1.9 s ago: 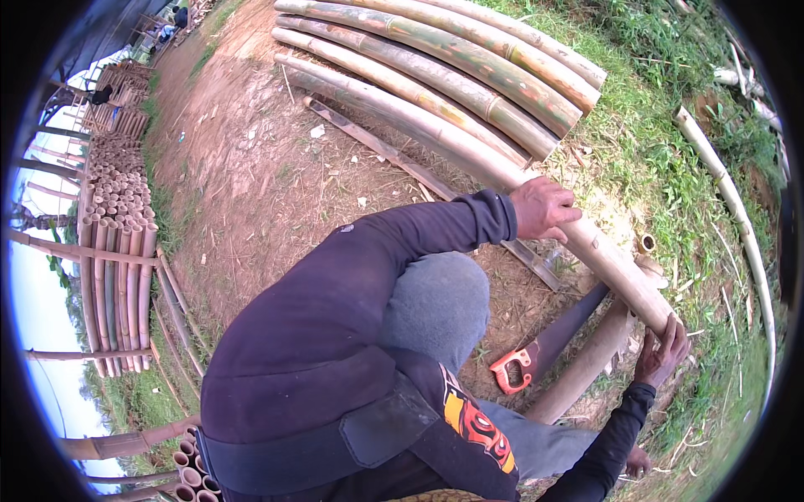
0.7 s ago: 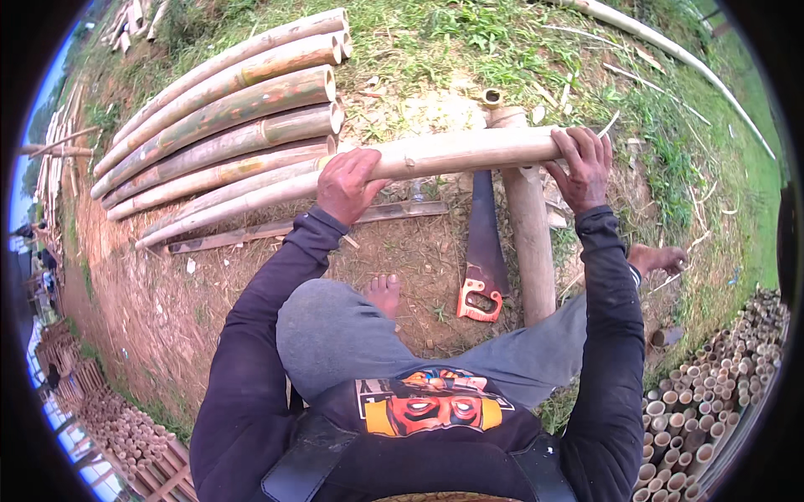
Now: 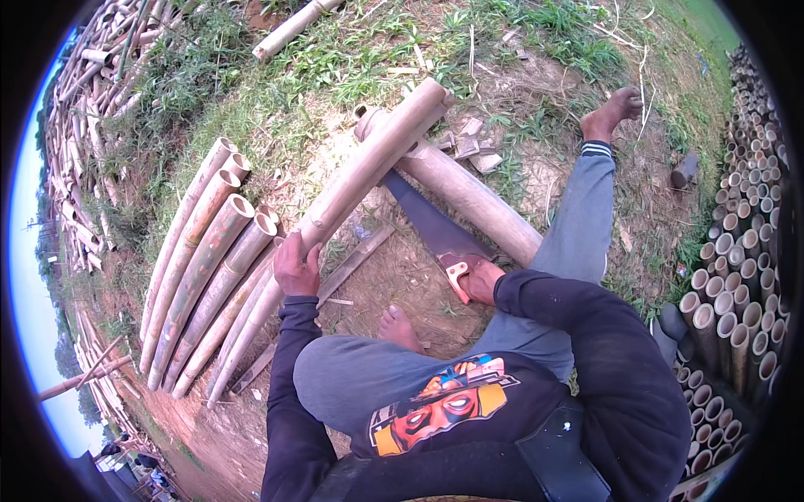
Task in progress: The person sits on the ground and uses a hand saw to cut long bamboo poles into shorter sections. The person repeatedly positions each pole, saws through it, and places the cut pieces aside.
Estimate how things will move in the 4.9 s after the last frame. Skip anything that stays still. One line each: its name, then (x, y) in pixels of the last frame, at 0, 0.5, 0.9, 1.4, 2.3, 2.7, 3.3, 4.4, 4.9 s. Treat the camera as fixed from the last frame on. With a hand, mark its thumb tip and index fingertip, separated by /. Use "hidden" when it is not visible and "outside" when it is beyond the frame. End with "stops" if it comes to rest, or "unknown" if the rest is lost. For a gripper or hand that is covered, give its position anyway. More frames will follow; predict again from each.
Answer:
hand saw with orange handle: (433, 232) (495, 257) (539, 161) (497, 133) (479, 121) (486, 118) (449, 114) (465, 131) (491, 156)
thick pale bamboo pole: (251, 301) (251, 301) (251, 301) (251, 301) (251, 301) (251, 301) (297, 246) stops
long split bamboo strip: (308, 235) (308, 233) (303, 229) (303, 233) (310, 263) (283, 373) stops
left hand: (316, 247)/(297, 233) (311, 248)/(294, 231) (308, 249)/(290, 232) (308, 250)/(290, 233) (312, 286)/(292, 268) (332, 269)/(304, 239) (308, 266)/(288, 227) (414, 103)/(389, 113) (413, 104)/(391, 114)
right hand: (475, 289)/(472, 285) (547, 315)/(553, 301) (578, 234)/(583, 213) (546, 187)/(546, 174) (520, 164)/(523, 158) (522, 163)/(525, 151) (484, 157)/(492, 154) (508, 180)/(513, 142) (541, 202)/(542, 167)

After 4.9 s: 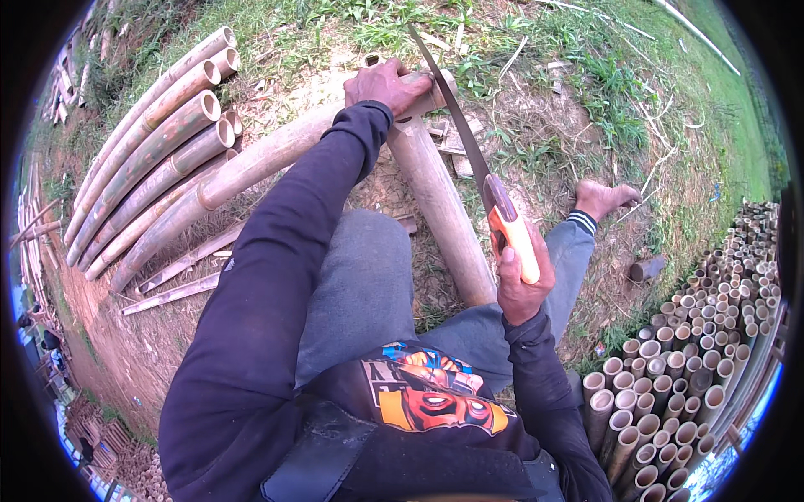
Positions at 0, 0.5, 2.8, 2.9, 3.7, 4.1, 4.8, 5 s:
hand saw with orange handle: (479, 169) (482, 192) (444, 85) (452, 99) (483, 208) (477, 172) (475, 171) (434, 66)
thick pale bamboo pole: (251, 166) (246, 169) (240, 178) (240, 176) stops
left hand: (429, 80)/(402, 77) (431, 81)/(404, 76) (360, 140)/(342, 101) stops
right hand: (506, 241)/(524, 208) (502, 265)/(521, 234) (470, 151)/(483, 131) (476, 166)/(490, 145) (497, 272)/(517, 241) (499, 247)/(517, 219) (500, 240)/(519, 210) (463, 118)/(472, 102)

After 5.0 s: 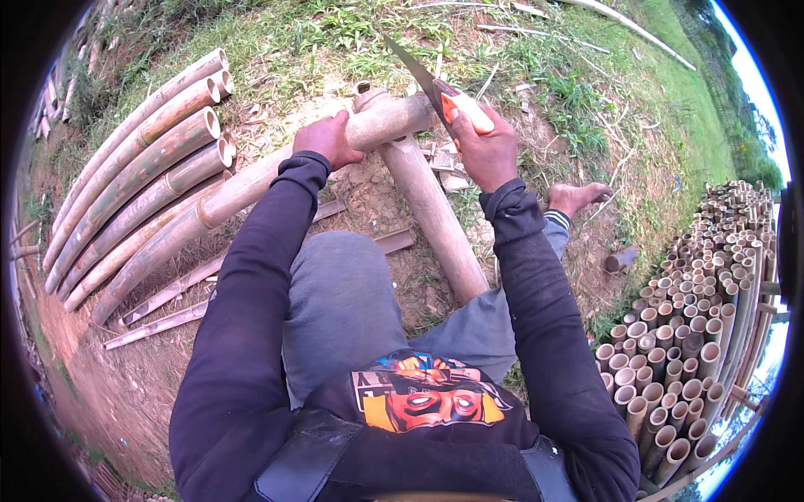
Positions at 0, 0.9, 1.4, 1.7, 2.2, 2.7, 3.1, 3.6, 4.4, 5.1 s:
hand saw with orange handle: (433, 90) (474, 188) (483, 211) (435, 88) (427, 76) (429, 83) (467, 176) (441, 98) (442, 102) (451, 126)
right hand: (459, 134)/(465, 121) (494, 233)/(504, 209) (500, 268)/(514, 241) (459, 136)/(466, 123) (446, 117)/(452, 104) (453, 142)/(461, 123) (488, 221)/(501, 196) (452, 152)/(464, 135) (459, 168)/(468, 163) (461, 189)/(471, 186)

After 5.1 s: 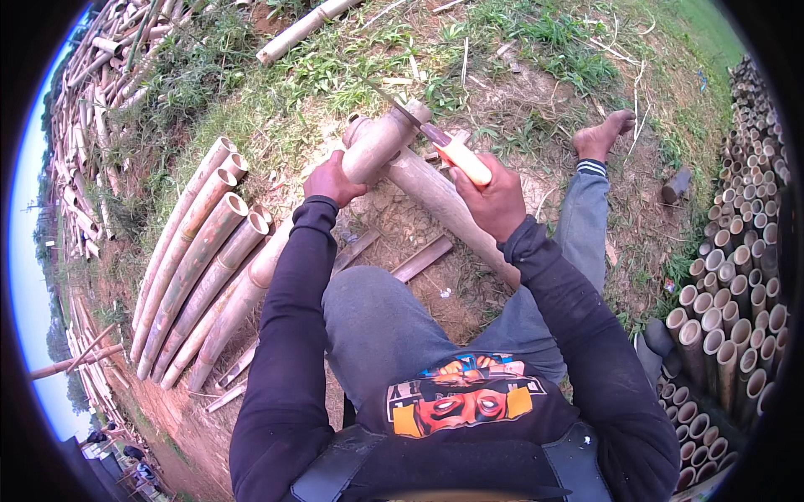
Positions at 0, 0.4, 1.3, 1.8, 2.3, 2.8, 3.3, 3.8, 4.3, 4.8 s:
hand saw with orange handle: (425, 128) (397, 104) (482, 199) (488, 205) (487, 205) (488, 198) (474, 184) (461, 171) (441, 151) (434, 135)
right hand: (460, 183)/(470, 176) (433, 150)/(444, 144) (508, 243)/(516, 228) (514, 252)/(521, 237) (515, 258)/(523, 247) (517, 253)/(526, 242) (504, 238)/(514, 228) (494, 229)/(502, 220) (477, 211)/(486, 204) (469, 192)/(476, 185)

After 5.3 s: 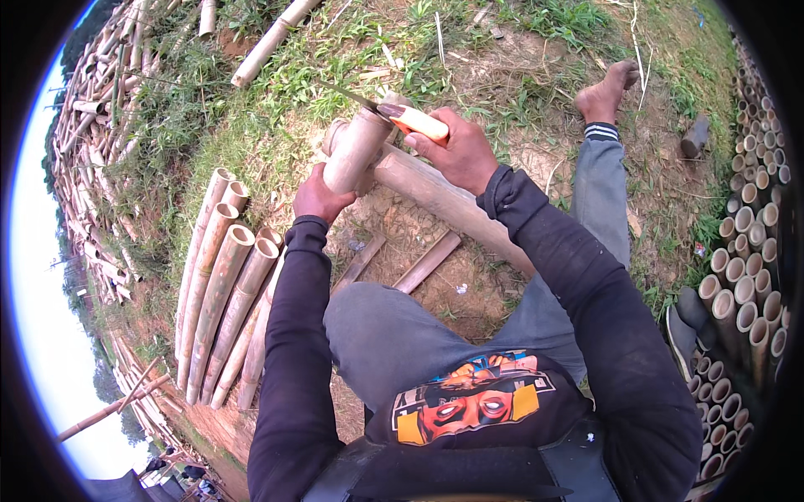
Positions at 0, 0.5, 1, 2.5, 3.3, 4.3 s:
hand saw with orange handle: (381, 109) (394, 114) (383, 109) (435, 153) (419, 143) (403, 128)
right hand: (406, 141)/(421, 129) (432, 145)/(438, 114) (410, 124)/(419, 107) (463, 187)/(467, 153) (462, 195)/(467, 159) (442, 174)/(446, 143)

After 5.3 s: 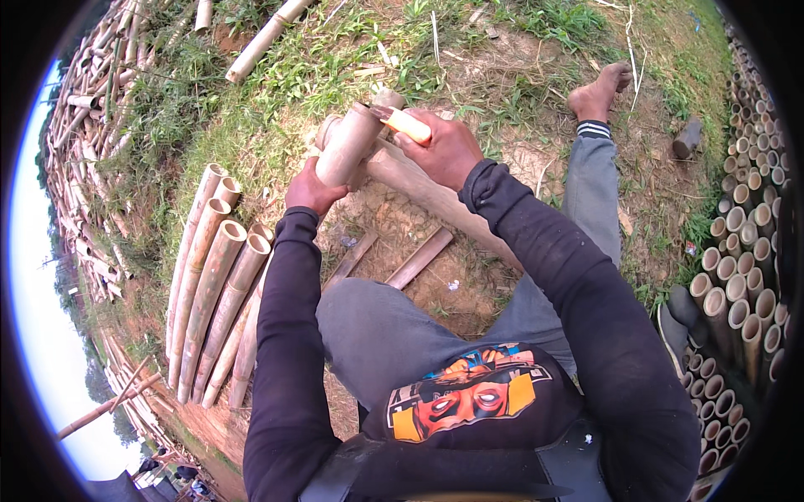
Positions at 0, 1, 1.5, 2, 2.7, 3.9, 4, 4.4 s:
hand saw with orange handle: (377, 112) (375, 109) (390, 117) (386, 116) (447, 107) (461, 182) stops
thick pale bamboo pole: (270, 261) (266, 263) (280, 249) (275, 258) (274, 257) (216, 298) (208, 297) (188, 235)
left hand: (345, 190)/(317, 159) (344, 192)/(321, 163) (352, 183)/(322, 154) (348, 183)/(323, 153) (353, 185)/(326, 153) (199, 318)/(206, 308) (191, 316)/(198, 308) (205, 302)/(202, 306)
right hand: (410, 149)/(415, 124) (405, 144)/(412, 118) (434, 166)/(439, 137) (430, 165)/(435, 135) (472, 169)/(483, 135) (377, 92)/(383, 81) (354, 91)/(362, 80) (228, 117)/(241, 117)

